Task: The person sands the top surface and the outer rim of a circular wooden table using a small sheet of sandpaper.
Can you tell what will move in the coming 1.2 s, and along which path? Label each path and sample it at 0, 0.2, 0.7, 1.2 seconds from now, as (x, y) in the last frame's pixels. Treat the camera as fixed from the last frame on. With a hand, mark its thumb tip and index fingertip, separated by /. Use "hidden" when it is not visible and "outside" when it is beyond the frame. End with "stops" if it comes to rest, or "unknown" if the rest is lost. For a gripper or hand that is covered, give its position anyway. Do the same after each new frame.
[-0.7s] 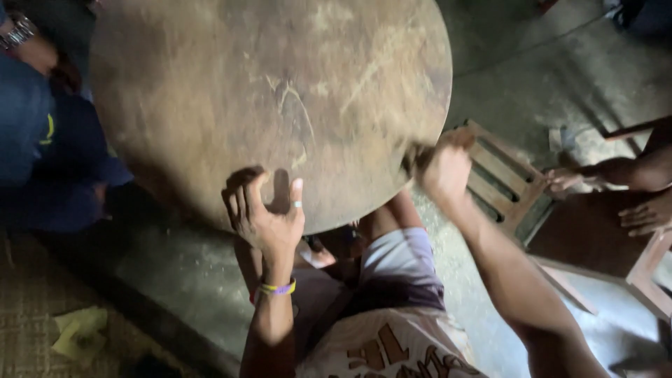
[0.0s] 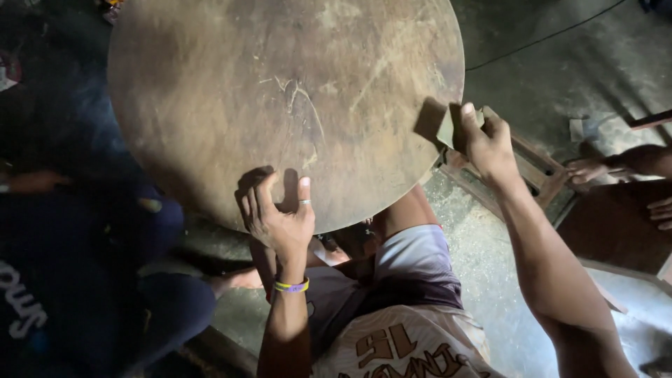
small sheet of sandpaper: (454, 128) (442, 139) (415, 162) (419, 171)
right hand: (462, 106)/(462, 128) (436, 140)/(465, 132) (416, 165)/(439, 157) (398, 199)/(416, 165)

